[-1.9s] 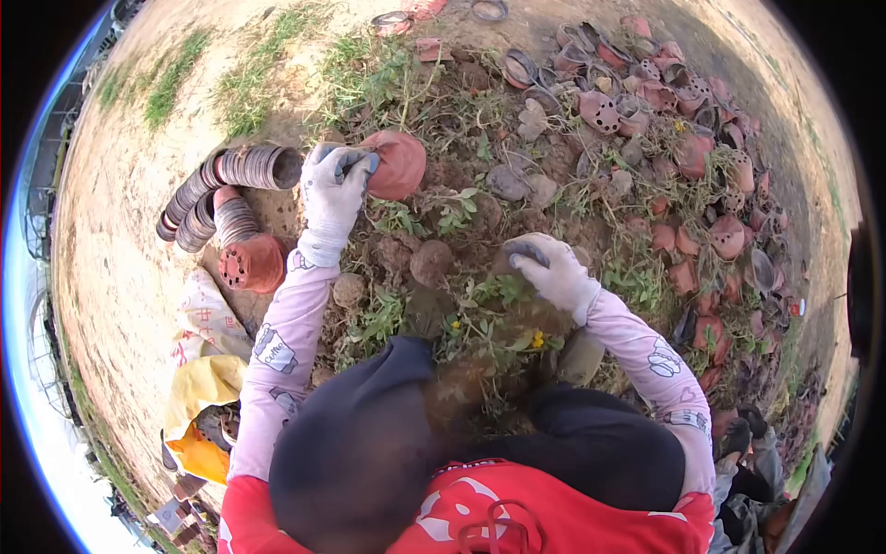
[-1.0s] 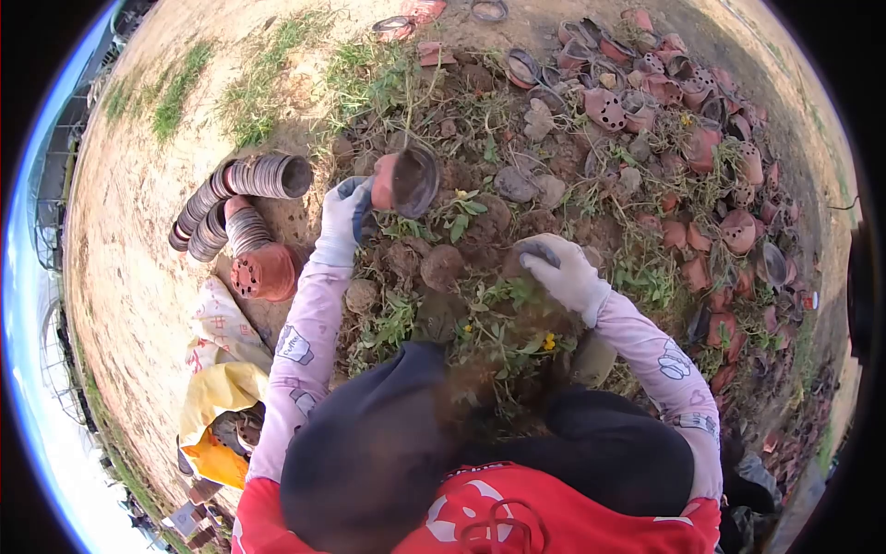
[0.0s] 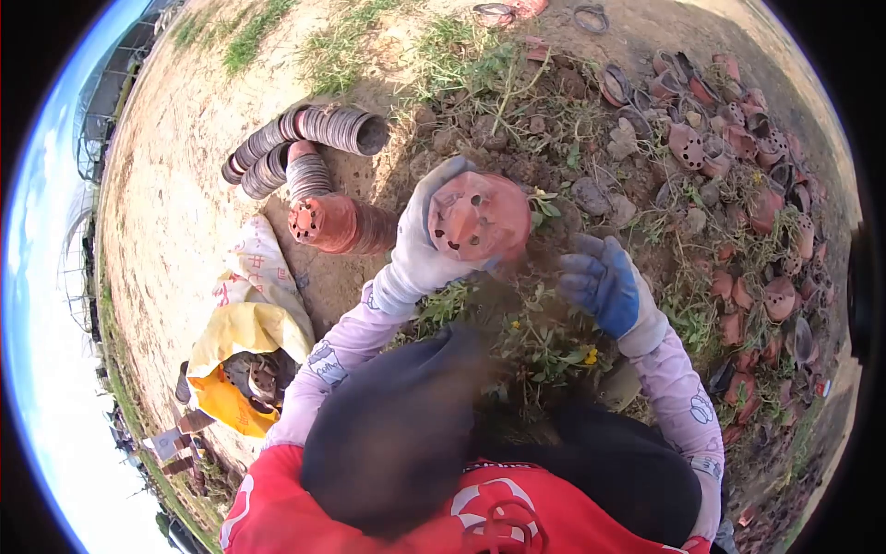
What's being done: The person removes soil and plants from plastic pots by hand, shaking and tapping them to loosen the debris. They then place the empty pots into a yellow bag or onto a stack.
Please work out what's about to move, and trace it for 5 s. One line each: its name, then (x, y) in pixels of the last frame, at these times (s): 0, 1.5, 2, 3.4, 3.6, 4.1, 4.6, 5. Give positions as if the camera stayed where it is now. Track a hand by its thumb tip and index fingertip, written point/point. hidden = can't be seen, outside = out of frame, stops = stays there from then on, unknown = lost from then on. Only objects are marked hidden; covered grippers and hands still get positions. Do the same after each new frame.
red plastic pot: (479, 217) (317, 218) (316, 217) (325, 218) stops
red plastic pot: hidden hidden hidden (638, 213) (569, 224) (562, 231) (559, 230) (567, 235)
leafy yellow-flowered plant with root ball: hidden hidden hidden (688, 310) (607, 311) (587, 299) (595, 305) (602, 318)
left hand: (495, 255)/(453, 163) (350, 240)/(309, 203) (351, 246)/(314, 213) (591, 185)/(587, 175) (557, 190)/(577, 193) (546, 197)/(562, 199) (535, 193)/(549, 203) (542, 214)/(549, 213)
right hand: (612, 240)/(578, 239) (348, 266)/(324, 178) (323, 250)/(333, 184) (668, 232)/(664, 216) (597, 246)/(596, 209) (578, 270)/(577, 265) (588, 270)/(575, 253) (594, 284)/(581, 262)

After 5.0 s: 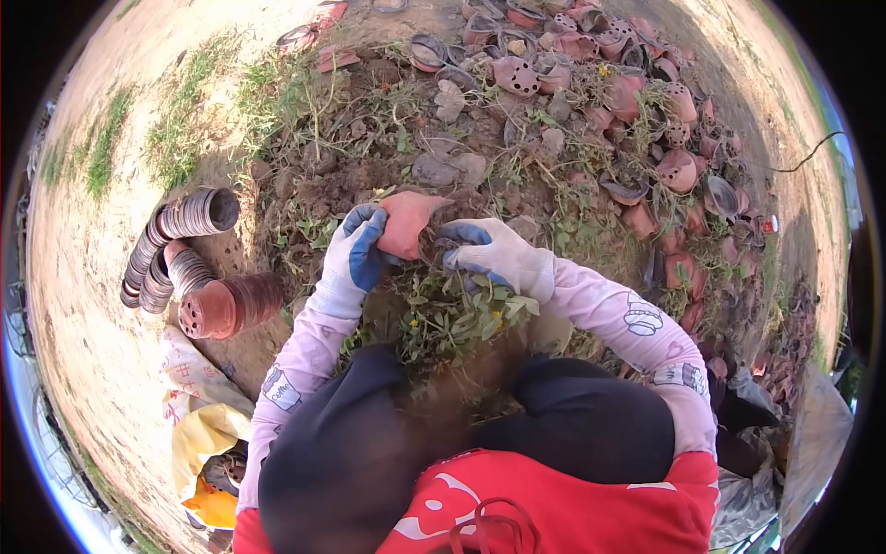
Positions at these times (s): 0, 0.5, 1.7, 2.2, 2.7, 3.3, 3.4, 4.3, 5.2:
red plastic pot: (408, 223) (348, 192) (452, 226) (472, 242) (439, 241) (474, 206) (469, 210) (410, 236) (182, 323)
left hand: (375, 215)/(383, 210) (313, 192)/(312, 185) (380, 200)/(423, 193) (402, 223)/(440, 211) (408, 234)/(418, 211) (367, 200)/(377, 183) (389, 211)/(372, 174) (354, 218)/(391, 194) (196, 321)/(163, 300)
right hand: (449, 257)/(431, 242) (465, 246)/(449, 228) (463, 214)/(442, 209) (465, 208)/(446, 204) (465, 221)/(425, 217) (476, 184)/(435, 176) (466, 200)/(434, 176) (423, 234)/(418, 228) (465, 242)/(460, 237)

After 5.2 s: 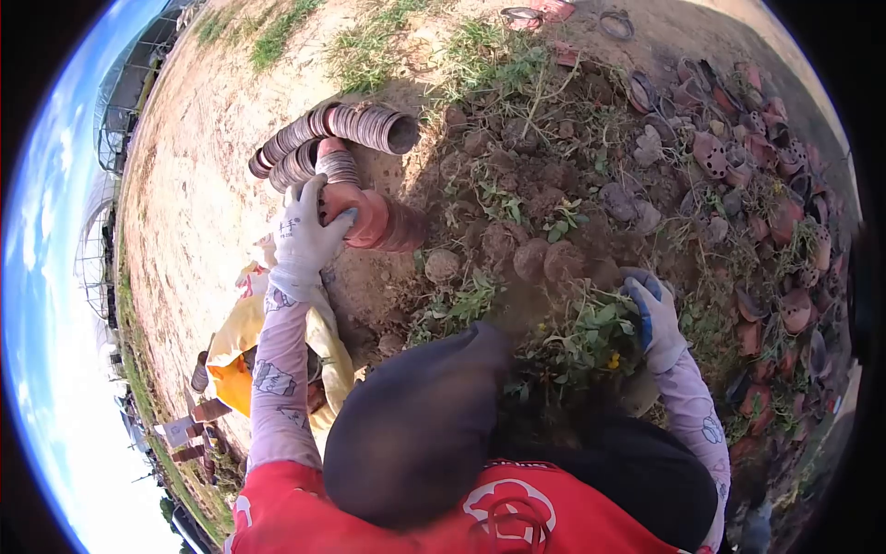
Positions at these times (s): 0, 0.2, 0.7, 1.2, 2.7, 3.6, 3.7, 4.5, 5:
red plastic pot: hidden hidden hidden hidden (721, 278) (710, 280) (710, 286) (619, 242) (604, 252)
soil root ball with thin stem: hidden hidden hidden hidden hidden hidden hidden (648, 222) (632, 235)
left hand: (348, 217)/(322, 181) (360, 208)/(307, 163) (367, 220)/(306, 198) (385, 239)/(330, 210) (529, 277)/(542, 255) (548, 275)/(561, 257) (548, 272)/(560, 254) (601, 199)/(643, 215) (590, 209)/(631, 233)
right hand: (629, 280)/(623, 273) (630, 286)/(623, 278) (637, 269)/(640, 235) (357, 243)/(363, 183) (707, 295)/(717, 286) (713, 289)/(718, 288) (718, 296)/(721, 290) (624, 294)/(658, 232) (621, 293)/(626, 261)

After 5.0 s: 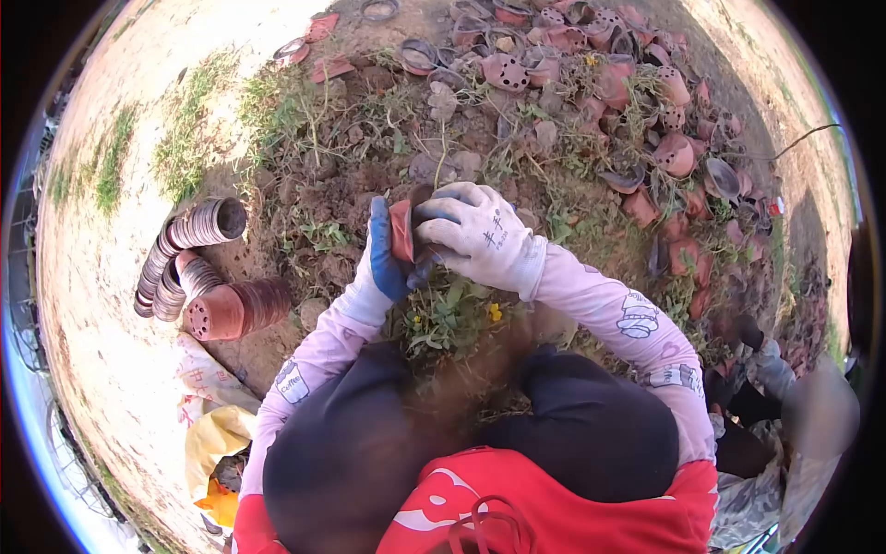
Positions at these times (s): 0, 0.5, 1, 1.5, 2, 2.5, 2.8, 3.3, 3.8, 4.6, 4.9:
red plastic pot: (404, 230) (404, 225) (430, 231) (414, 230) (416, 240) (410, 237) (414, 238) (391, 244) (391, 234) (390, 224) (331, 210)
soil root ball with thin stem: (424, 198) (421, 220) hidden hidden hidden hidden hidden hidden hidden (416, 217) (430, 213)
left hand: (373, 201)/(428, 195) (357, 208)/(392, 200) (436, 249)/(403, 191) (390, 219)/(392, 195) (386, 217)/(399, 205) (385, 225)/(397, 203) (365, 231)/(376, 210) (383, 248)/(375, 213) (359, 227)/(367, 211) (355, 233)/(356, 234) (302, 230)/(303, 229)
right hand: (443, 255)/(422, 226) (448, 264)/(446, 247) (450, 221)/(442, 222) (445, 238)/(438, 211) (439, 260)/(435, 243) (439, 251)/(432, 241) (445, 243)/(438, 240) (425, 253)/(419, 248) (430, 246)/(424, 242) (433, 230)/(426, 229) (447, 223)/(443, 220)

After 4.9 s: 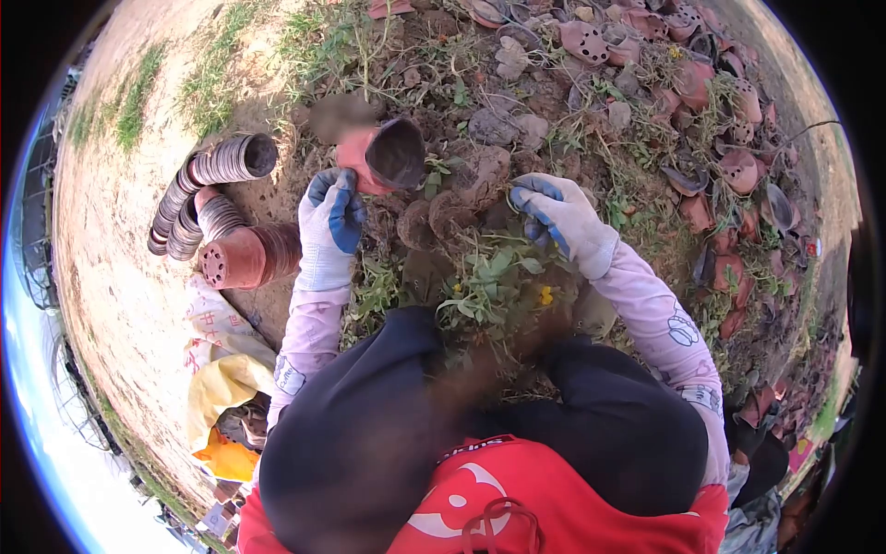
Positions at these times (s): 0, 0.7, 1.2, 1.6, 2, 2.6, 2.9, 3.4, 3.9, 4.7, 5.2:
red plastic pot: (381, 157) (392, 159) (455, 189) (378, 230) (195, 297) (203, 272) (206, 273) (228, 262) stops
soil root ball with thin stem: (487, 175) (444, 116) stops
left hand: (345, 175)/(346, 174) (356, 186)/(361, 165) (383, 166)/(440, 156) (340, 222)/(358, 214) (187, 307)/(193, 290) (196, 294)/(196, 276) (251, 284)/(208, 275) (261, 264)/(227, 253) (267, 278)/(232, 280) (344, 310)/(326, 296) (344, 303)/(333, 294)
right hand: (516, 192)/(509, 186) (501, 170)/(490, 153) (508, 168)/(473, 161) (423, 175)/(417, 183) (218, 259)/(197, 240) (227, 287)/(203, 228) (234, 283)/(200, 231) (264, 272)/(234, 220) (484, 135)/(470, 89) (646, 241)/(637, 232) (605, 125)/(619, 110)

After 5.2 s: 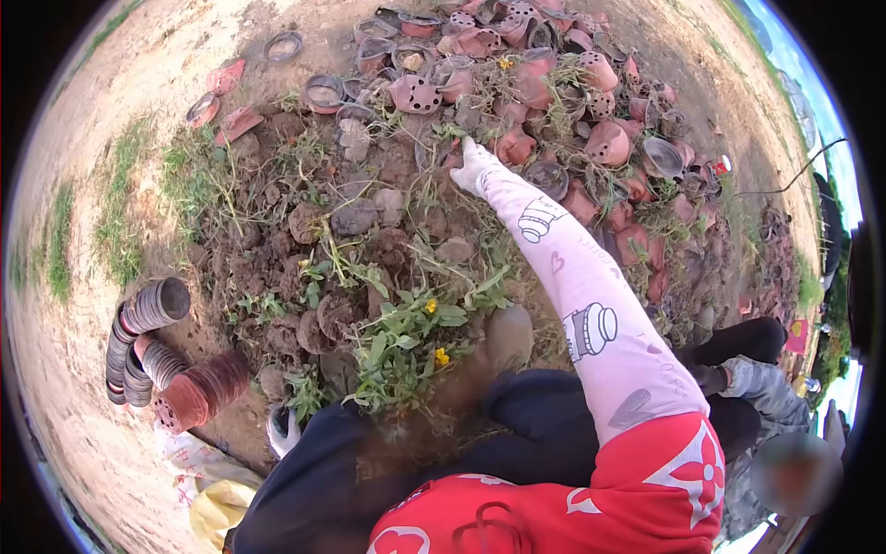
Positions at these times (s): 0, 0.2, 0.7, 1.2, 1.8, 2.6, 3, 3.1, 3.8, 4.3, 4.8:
red plastic pot: (455, 155) (456, 171) (464, 193) (507, 216) (201, 401) (312, 386) (298, 371) (299, 383) (246, 355) (198, 322) (263, 354)
left hand: (289, 412)/(277, 406) (288, 413)/(279, 406) (289, 406)/(282, 399) (278, 405)/(260, 399) (129, 447)/(182, 375) (319, 427)/(284, 368) (307, 434)/(256, 353) (298, 427)/(254, 354) (220, 369)/(211, 370) (169, 356)/(172, 350) (208, 366)/(211, 366)
right hand: (455, 169)/(466, 146) (459, 178)/(466, 158) (466, 206)/(480, 188) (504, 206)/(526, 196) (177, 406)/(179, 381) (351, 359)/(301, 353) (306, 384)/(272, 356) (282, 418)/(253, 400) (316, 325)/(287, 316) (341, 311)/(324, 310) (285, 379)/(278, 357)

